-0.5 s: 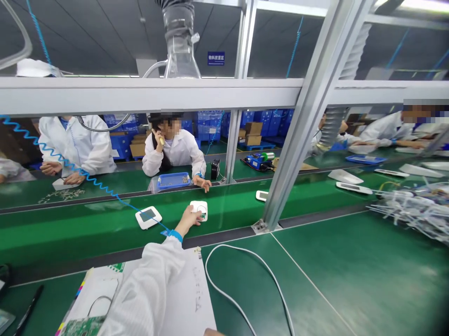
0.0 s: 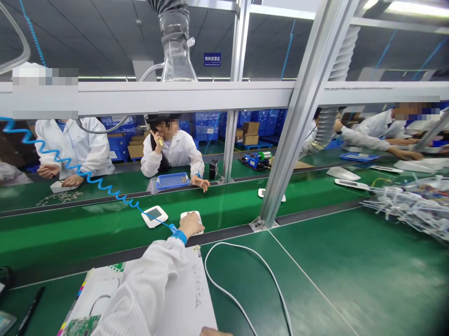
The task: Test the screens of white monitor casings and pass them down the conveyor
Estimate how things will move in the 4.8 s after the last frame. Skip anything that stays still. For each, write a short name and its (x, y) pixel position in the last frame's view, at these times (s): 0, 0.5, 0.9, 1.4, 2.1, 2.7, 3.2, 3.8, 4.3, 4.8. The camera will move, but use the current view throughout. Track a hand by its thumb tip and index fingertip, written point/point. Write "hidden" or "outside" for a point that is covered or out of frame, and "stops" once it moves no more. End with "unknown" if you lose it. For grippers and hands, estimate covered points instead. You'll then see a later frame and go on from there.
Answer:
white monitor casing: (192, 223) (183, 265) (172, 315) (174, 311) (180, 309) stops
white power cable: hidden (264, 264) (254, 262) stops
left hand: (204, 220)/(201, 216) (183, 254)/(179, 249) (172, 313)/(174, 288) (172, 311)/(174, 287) outside/(178, 299) outside/(175, 303) outside/(172, 301) outside/(173, 298) stops

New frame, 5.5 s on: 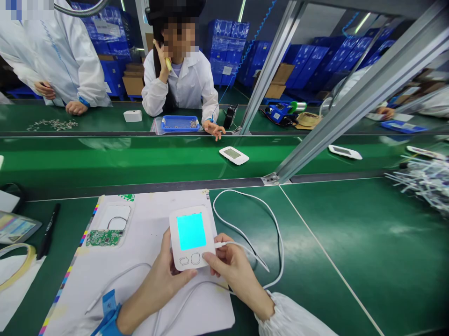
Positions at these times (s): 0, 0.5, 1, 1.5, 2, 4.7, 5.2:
white monitor casing: (192, 238) (192, 238) (191, 239) (189, 239) (190, 238) (126, 171) (126, 171)
white monitor casing: (109, 226) (109, 226) (109, 226) (109, 226) (109, 226) (172, 268) (172, 261)
left hand: (200, 265)/(183, 230) (199, 265)/(184, 230) (196, 261)/(182, 229) (191, 254)/(180, 227) (191, 254)/(180, 228) (178, 274)/(194, 246) (181, 269)/(187, 244)

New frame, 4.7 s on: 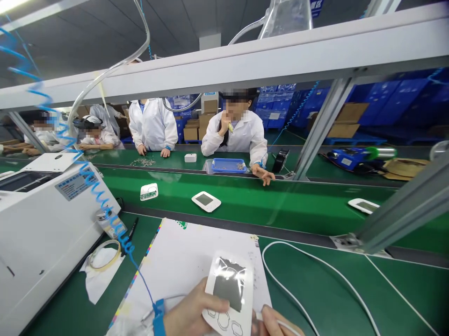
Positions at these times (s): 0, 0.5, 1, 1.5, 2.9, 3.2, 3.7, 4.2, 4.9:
white monitor casing: (229, 294) (227, 290) (227, 291) (232, 286) (240, 280) stops
left hand: (231, 307)/(245, 288) (232, 306)/(237, 284) (242, 322)/(250, 301) (248, 312)/(256, 296) (247, 315)/(227, 262) (247, 318)/(228, 263) (247, 318)/(229, 265) stops

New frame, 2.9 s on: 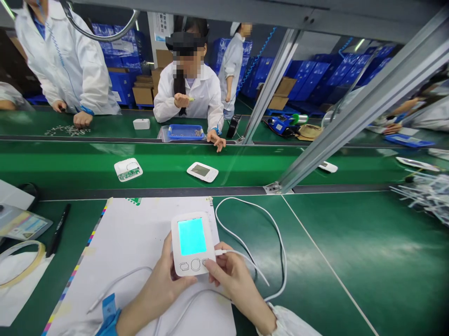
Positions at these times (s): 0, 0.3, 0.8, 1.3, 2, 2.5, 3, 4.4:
left hand: (198, 272)/(182, 231) (198, 275)/(183, 232) (198, 274)/(183, 233) (198, 274)/(184, 234) (198, 274)/(184, 235) (198, 276)/(185, 236) (196, 267)/(183, 233) (194, 261)/(183, 236)

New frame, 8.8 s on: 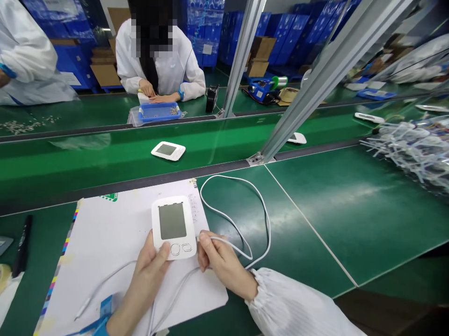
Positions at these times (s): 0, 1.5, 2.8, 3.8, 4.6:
left hand: (173, 238)/(170, 219) (187, 255)/(170, 227) (185, 255)/(174, 233) (185, 255)/(172, 233) (187, 257)/(174, 236)
right hand: (201, 231)/(206, 267) (189, 245)/(194, 242) (188, 244)/(195, 244) (188, 246)/(195, 245) (189, 245)/(198, 245)

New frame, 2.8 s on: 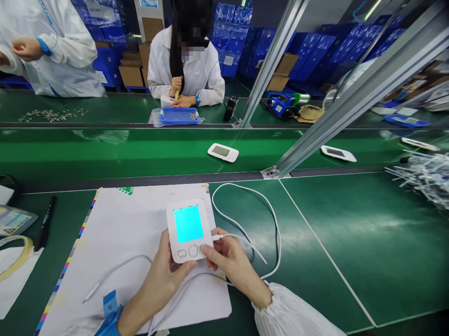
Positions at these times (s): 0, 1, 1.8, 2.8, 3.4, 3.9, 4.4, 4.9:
left hand: (196, 255)/(184, 232) (193, 255)/(182, 232) (196, 257)/(184, 236) (190, 248)/(181, 233) (190, 249)/(181, 234) (183, 247)/(181, 231) stops
right hand: (200, 245)/(204, 246) (200, 246)/(205, 248) (200, 246)/(208, 248) (202, 244)/(205, 256) (202, 244)/(205, 255) (205, 241)/(207, 251) stops

